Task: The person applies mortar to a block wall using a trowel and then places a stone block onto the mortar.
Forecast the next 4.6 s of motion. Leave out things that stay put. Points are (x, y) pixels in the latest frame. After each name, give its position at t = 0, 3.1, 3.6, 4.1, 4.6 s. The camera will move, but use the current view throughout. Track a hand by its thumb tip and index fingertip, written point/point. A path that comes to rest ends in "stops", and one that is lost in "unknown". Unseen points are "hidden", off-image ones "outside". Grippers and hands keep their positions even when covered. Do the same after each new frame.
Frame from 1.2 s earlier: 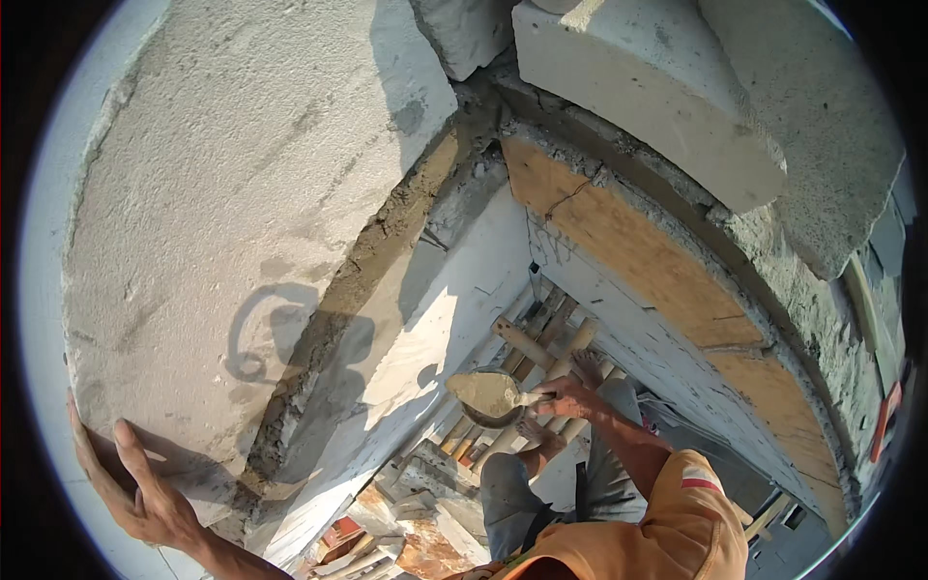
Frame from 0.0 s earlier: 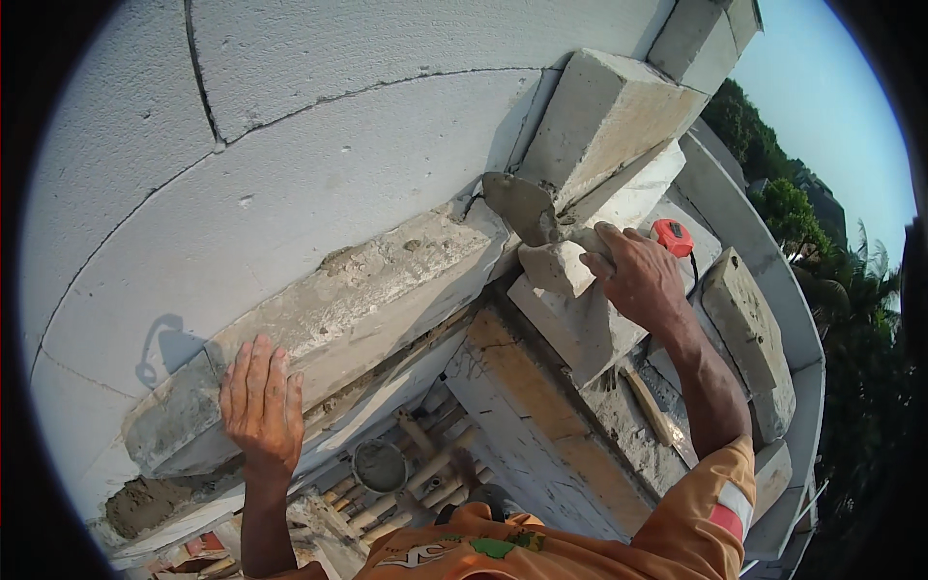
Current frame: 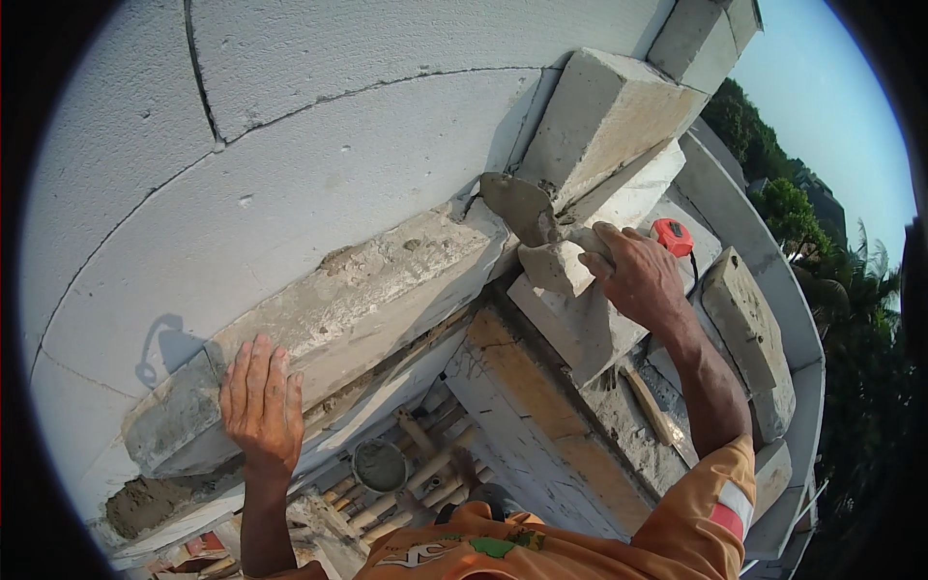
pointed masonry trowel with wooden handle: (532, 216) (390, 471) (392, 480) (394, 473) (422, 456)
right hand: (590, 261)/(603, 236) (402, 486)/(404, 482) (407, 481)/(406, 480) (419, 478)/(417, 476) (461, 485)/(453, 466)

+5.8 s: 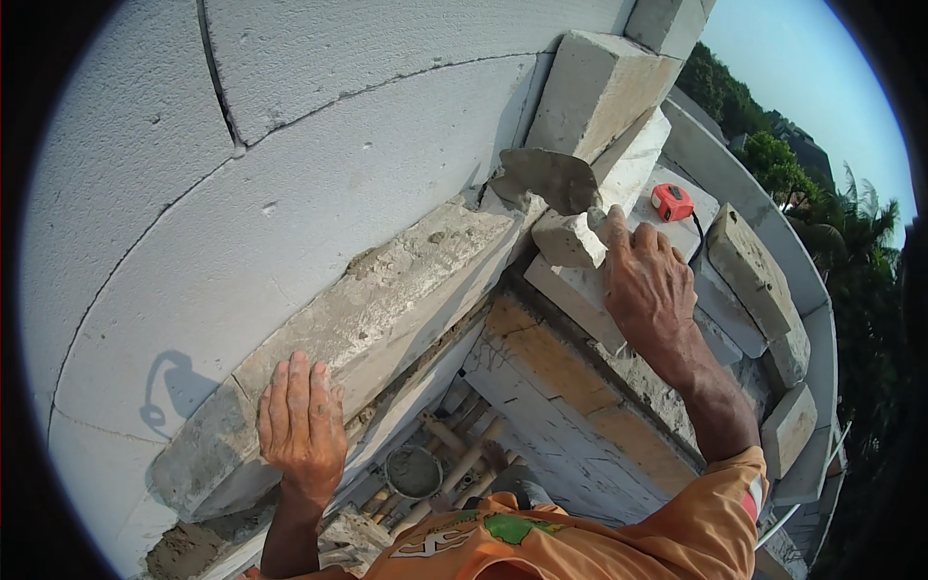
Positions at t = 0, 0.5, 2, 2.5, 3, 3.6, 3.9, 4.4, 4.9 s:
pointed masonry trowel with wooden handle: (564, 186) (556, 193) (576, 204) (560, 194) (565, 195) (588, 237) (485, 370) (485, 364) (482, 362)
left hand: (327, 393)/(317, 368) (322, 391)/(308, 366) (302, 392)/(285, 368) (308, 392)/(295, 369) (305, 392)/(294, 370) (300, 391)/(287, 366) (288, 391)/(275, 365) (278, 397)/(256, 368) (278, 406)/(259, 379)
right hand: (623, 270)/(619, 216) (612, 266)/(606, 221) (599, 265)/(609, 241) (592, 253)/(595, 233) (587, 262)/(596, 252) (603, 343)/(629, 289) (519, 435)/(524, 399) (514, 418)/(510, 396) (521, 408)/(510, 389)

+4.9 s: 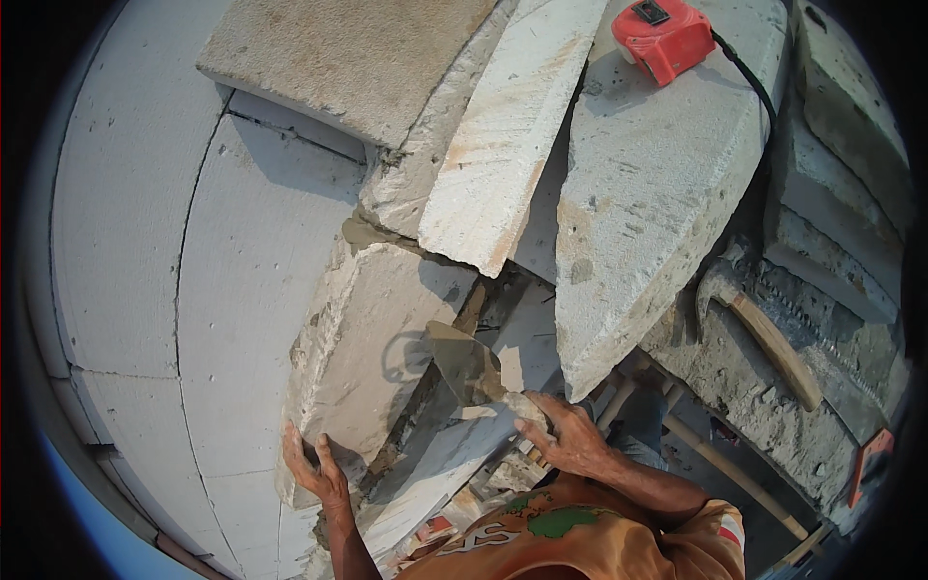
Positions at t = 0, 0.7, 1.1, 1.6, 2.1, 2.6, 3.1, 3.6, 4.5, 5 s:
pointed masonry trowel with wooden handle: (477, 374) (455, 371) (409, 344) (336, 190) (350, 218) (347, 211) (357, 218) (346, 211) (331, 228) (332, 189)
left hand: (319, 439)/(296, 430) (329, 439)/(308, 430) (330, 435)/(310, 425) (340, 431)/(317, 423) stops
right hand: (521, 426)/(529, 392) (504, 430)/(506, 392) (496, 467)/(481, 376) (483, 275)/(369, 193) (457, 253)/(376, 210) (450, 249)/(379, 195) (447, 256)/(383, 196) (442, 258)/(385, 191) (437, 271)/(380, 225) (468, 242)/(398, 183)

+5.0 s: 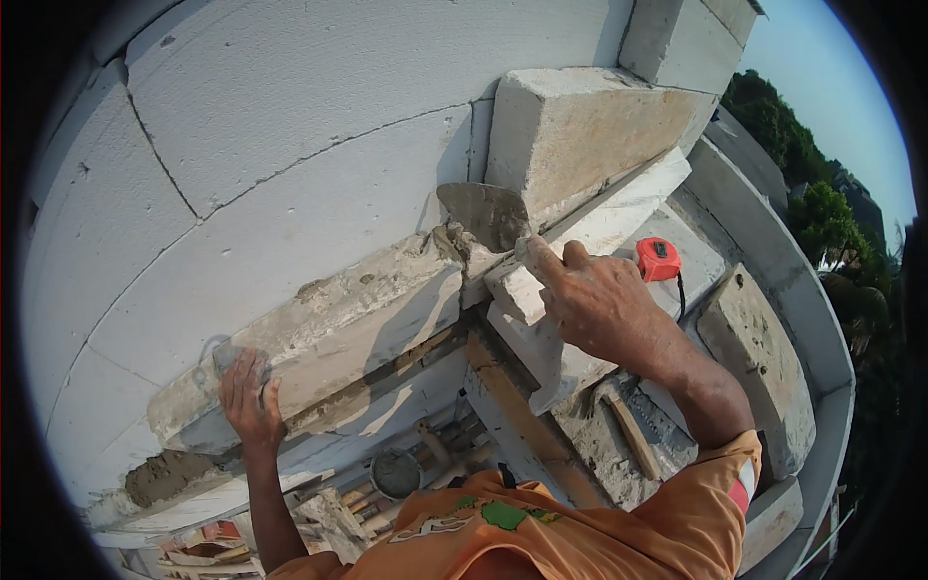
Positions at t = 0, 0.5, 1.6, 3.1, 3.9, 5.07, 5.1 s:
pointed masonry trowel with wooden handle: (497, 222) (497, 231) (493, 225) (322, 396) (184, 511) (154, 484) (155, 486)
left hand: (269, 384)/(259, 365) (274, 382)/(264, 364) (285, 375)/(272, 358) (318, 475)/(301, 469) (320, 569)/(317, 566) outside outside
right hand: (559, 303)/(545, 255) (558, 304)/(539, 256) (566, 281)/(545, 238) (382, 446)/(363, 385) (197, 518)/(204, 518) (157, 509)/(159, 504) (159, 509)/(161, 504)

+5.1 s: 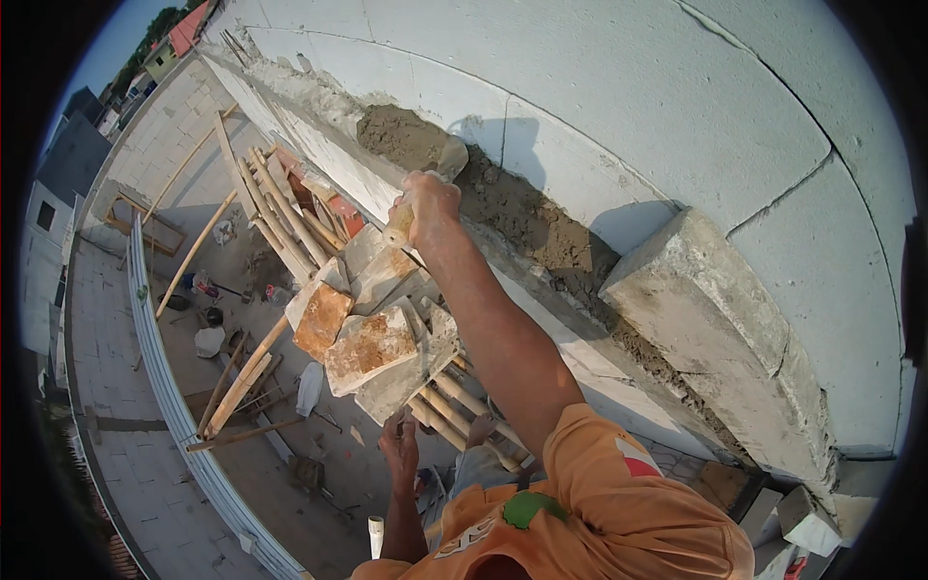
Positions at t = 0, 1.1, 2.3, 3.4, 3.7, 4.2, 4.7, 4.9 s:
pointed masonry trowel with wooden handle: (442, 167) (566, 273) (522, 314) hidden hidden (474, 400) (463, 459) (464, 489)
left hand: (409, 422)/(404, 411) (423, 425)/(413, 413) (463, 400)/(484, 386) (514, 343)/(510, 350) (509, 345)/(502, 350) (477, 400)/(477, 409) (478, 464)/(480, 464) (463, 478)/(464, 476)
right hand: (407, 182)/(413, 181) (569, 293)/(553, 290) (506, 365)/(518, 351) outside outside outside (679, 522)/(671, 509) (675, 486)/(667, 475)

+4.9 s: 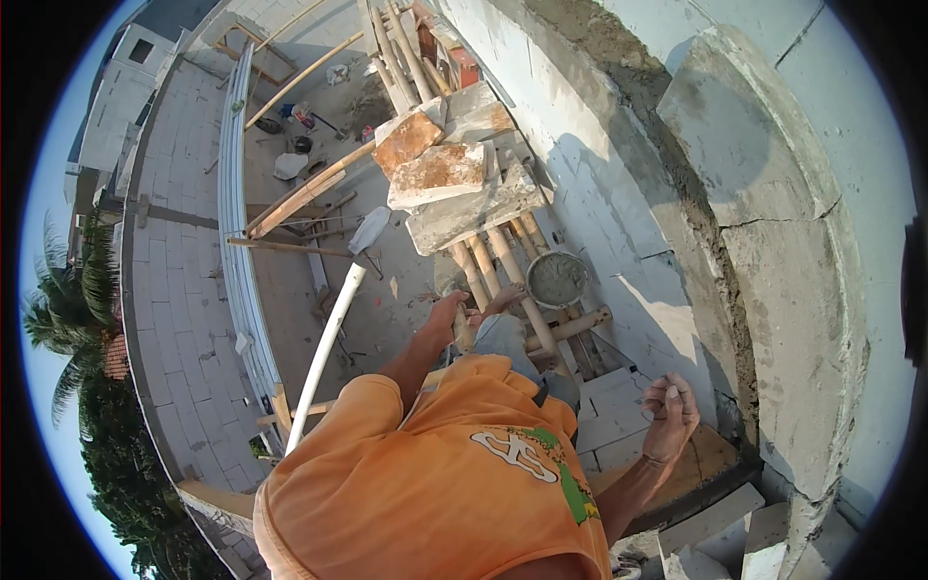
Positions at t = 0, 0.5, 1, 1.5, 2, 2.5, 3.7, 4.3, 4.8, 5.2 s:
pointed masonry trowel with wooden handle: (460, 309) (426, 261) (415, 215) (411, 211) (425, 194) (435, 204) (424, 222) (432, 211) (444, 197) (403, 141)
squarish white block with mottled orange stains: (436, 174) (436, 174) (436, 174) (436, 174) (436, 174) (436, 174) (463, 216) (485, 206) (492, 156) outside
left hand: (465, 294)/(466, 298) (448, 263)/(451, 263) (436, 198)/(438, 211) (426, 189)/(428, 199) (442, 180)/(446, 191) (445, 187)/(451, 194) (443, 213)/(439, 217) (435, 213)/(449, 203) (434, 168)/(453, 158) (422, 151)/(429, 150)
right hand: (671, 387)/(667, 374) (632, 363)/(631, 358) (577, 318)/(581, 318) (556, 293)/(564, 291) (550, 287)/(555, 284) (511, 195)/(516, 195) (496, 192)/(496, 203) (503, 150)/(515, 142) (467, 112)/(515, 77) outside

